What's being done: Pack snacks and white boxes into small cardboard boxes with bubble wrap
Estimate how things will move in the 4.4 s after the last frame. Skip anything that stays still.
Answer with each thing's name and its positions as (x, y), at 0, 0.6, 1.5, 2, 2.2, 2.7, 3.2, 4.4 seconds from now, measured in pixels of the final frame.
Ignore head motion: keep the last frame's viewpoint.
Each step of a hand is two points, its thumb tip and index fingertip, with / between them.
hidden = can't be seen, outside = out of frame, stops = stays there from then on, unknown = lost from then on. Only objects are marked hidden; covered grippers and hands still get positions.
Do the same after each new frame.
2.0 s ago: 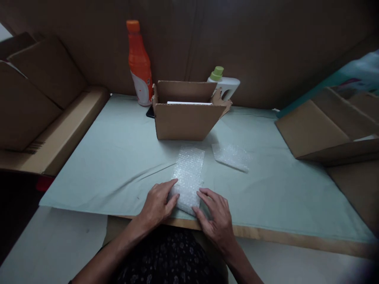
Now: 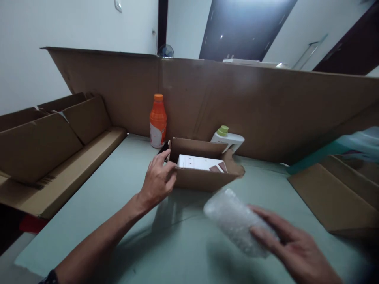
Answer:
bubble wrap strip: (237, 222) (183, 156) (175, 155) (174, 156) (175, 155) (168, 152) (184, 179) hidden
small cardboard box with white box inside: (201, 170) (201, 168) (198, 168) (196, 170) (194, 170) (199, 172) (212, 200) outside
left hand: (173, 169)/(178, 168) (173, 172)/(179, 169) (175, 166)/(180, 164) (175, 176)/(162, 157) (181, 176)/(173, 161) (166, 175)/(161, 158) (186, 204)/(178, 190) outside
right hand: (251, 224)/(240, 209) (178, 151)/(182, 151) (173, 152)/(175, 152) (226, 182)/(233, 168) (213, 182)/(217, 171) (212, 186)/(217, 175) (245, 231)/(252, 211) outside

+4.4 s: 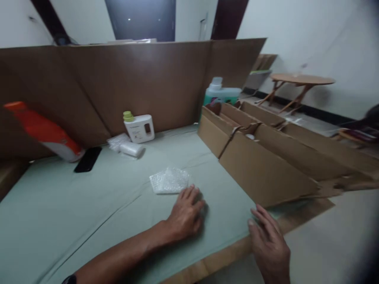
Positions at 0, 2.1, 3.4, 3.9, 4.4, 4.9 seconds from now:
small cardboard box with red cracker bag: hidden outside hidden (95, 213) (91, 178) (92, 180)
bubble wrap strip: (132, 150) hidden (132, 149) (169, 179) (169, 179) (153, 209)
left hand: (198, 218)/(204, 202) outside unknown
right hand: (250, 218)/(249, 208) (121, 190)/(121, 188) (139, 151)/(137, 149) (157, 222)/(153, 197) (139, 187)/(139, 174) (153, 200)/(156, 196)

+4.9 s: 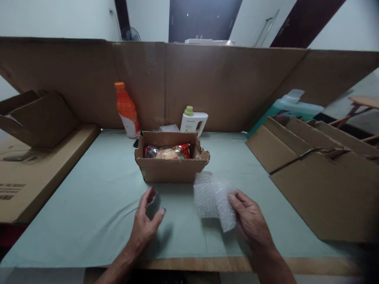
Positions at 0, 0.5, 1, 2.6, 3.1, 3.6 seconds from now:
small cardboard box with red cracker bag: (171, 160) (171, 160) (171, 160) (171, 160) (171, 160) (165, 145)
bubble wrap strip: (213, 201) (179, 226) (170, 219) (167, 243) (151, 206) (151, 206)
left hand: (162, 206)/(151, 186) (164, 218)/(162, 216) (157, 219)/(154, 220) (135, 241)/(132, 242) (144, 187)/(136, 167) unknown
right hand: (225, 194)/(218, 191) (214, 207)/(205, 197) (199, 211)/(197, 208) (204, 230)/(207, 223) (190, 189)/(197, 176) (183, 169)/(185, 160)

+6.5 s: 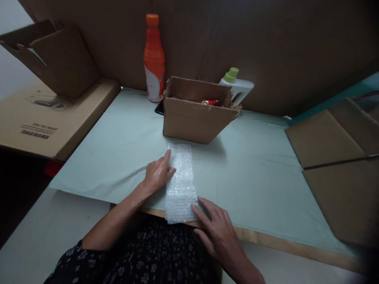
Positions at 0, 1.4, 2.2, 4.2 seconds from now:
small cardboard box with red cracker bag: (197, 113) (197, 113) (197, 113) (205, 116)
bubble wrap strip: (181, 181) (179, 173) (179, 179) (223, 87)
bubble wrap strip: (181, 186) (179, 175) (179, 180) (223, 91)
left hand: (171, 168)/(169, 150) (167, 188)/(169, 176) (172, 191)/(175, 177) (175, 119)/(182, 121)
right hand: (201, 223)/(192, 207) (189, 192)/(188, 180) (186, 191)/(180, 182) (233, 90)/(230, 90)

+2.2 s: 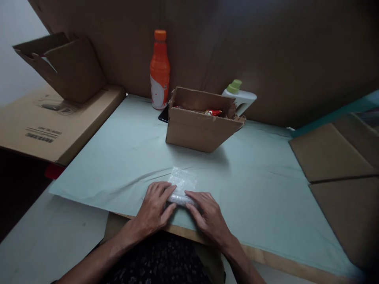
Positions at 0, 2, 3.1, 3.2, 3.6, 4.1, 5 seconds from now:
small cardboard box with red cracker bag: (203, 123) (209, 126) (206, 124) (208, 124) (206, 125) (200, 127) (226, 154)
bubble wrap strip: (181, 189) (229, 102) hidden hidden (212, 125) (219, 125) (247, 157)
bubble wrap strip: (181, 191) (228, 104) hidden hidden (212, 126) (219, 125) (247, 157)
left hand: (174, 201)/(178, 187) (179, 128)/(186, 130) (187, 126)/(188, 126) (188, 125)/(189, 126) (188, 123)/(190, 124) (180, 132)/(168, 113) (191, 157)/(191, 145)
right hand: (188, 202)/(182, 192) (239, 102)/(235, 102) unknown

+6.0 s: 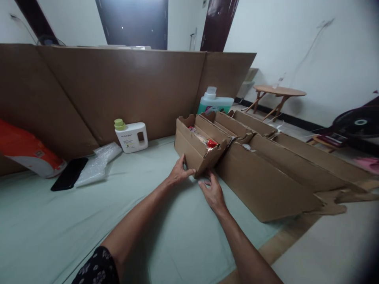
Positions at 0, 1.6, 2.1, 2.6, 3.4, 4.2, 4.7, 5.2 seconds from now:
small cardboard box with red cracker bag: (198, 147) hidden hidden hidden (189, 143) stops
small cardboard box with white and red snack bag: outside outside outside outside (92, 231) (76, 230) (109, 241) (111, 235)
left hand: (197, 169)/(186, 152) outside outside unknown

